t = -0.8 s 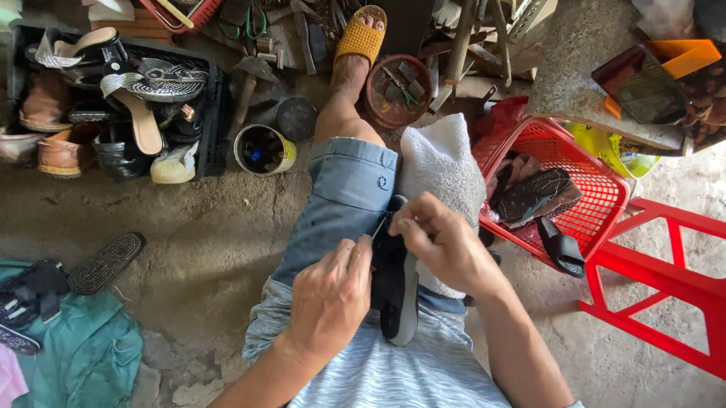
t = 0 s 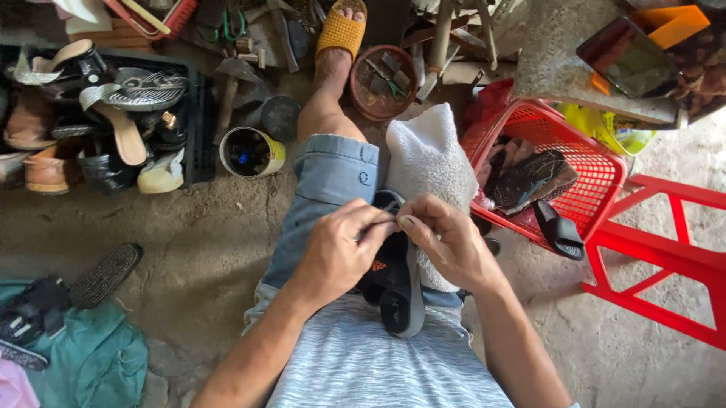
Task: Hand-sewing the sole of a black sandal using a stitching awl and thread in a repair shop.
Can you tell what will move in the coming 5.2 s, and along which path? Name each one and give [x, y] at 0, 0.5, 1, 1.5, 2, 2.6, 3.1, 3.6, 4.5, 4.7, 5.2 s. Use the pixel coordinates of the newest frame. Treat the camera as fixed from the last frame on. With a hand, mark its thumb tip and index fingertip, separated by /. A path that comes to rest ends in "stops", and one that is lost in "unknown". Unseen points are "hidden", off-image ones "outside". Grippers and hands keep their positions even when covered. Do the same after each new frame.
black sandal with grey sole: [396, 267] [402, 266] [403, 271] [407, 271] [405, 269] [407, 270] [412, 271] [415, 267] [408, 278] stops
stitching awl: [369, 237] [377, 239] [377, 269] [365, 254] [386, 269] [360, 266] [371, 262] [382, 257] [372, 257] [377, 251] [414, 260]
left hand: [391, 222]/[396, 225] [384, 250]/[370, 262] [382, 274]/[386, 277] [391, 245]/[383, 246] [378, 266]/[391, 260] [380, 262]/[392, 243] [401, 256]/[408, 248] [414, 258]/[415, 256] [407, 252]/[402, 254] [413, 243]/[409, 244] [415, 245]/[441, 211]
right hand: [407, 221]/[398, 217] [427, 262]/[434, 236] [430, 266]/[430, 261] [439, 273]/[415, 263] [436, 274]/[414, 264] [436, 270]/[417, 264] [418, 261]/[410, 258] [432, 245]/[425, 242] [425, 248]/[438, 243] stops

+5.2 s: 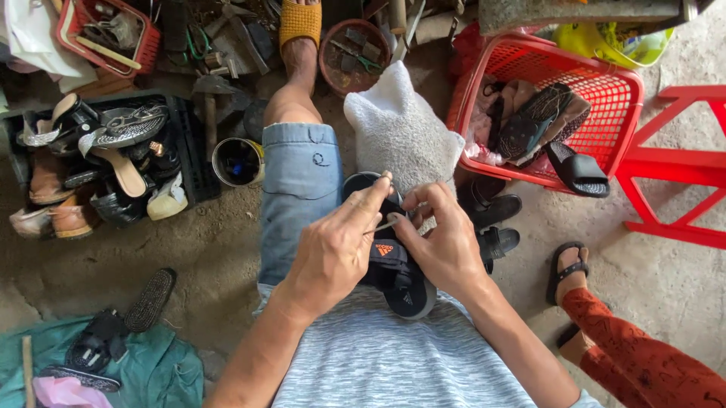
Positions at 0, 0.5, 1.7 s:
stitching awl: [377, 229] [362, 244] [359, 232]
left hand: [376, 214]/[391, 173] [357, 229]/[354, 221] [359, 222]/[350, 224]
right hand: [397, 218]/[409, 208] [384, 217]/[397, 211] [381, 216]/[396, 210]

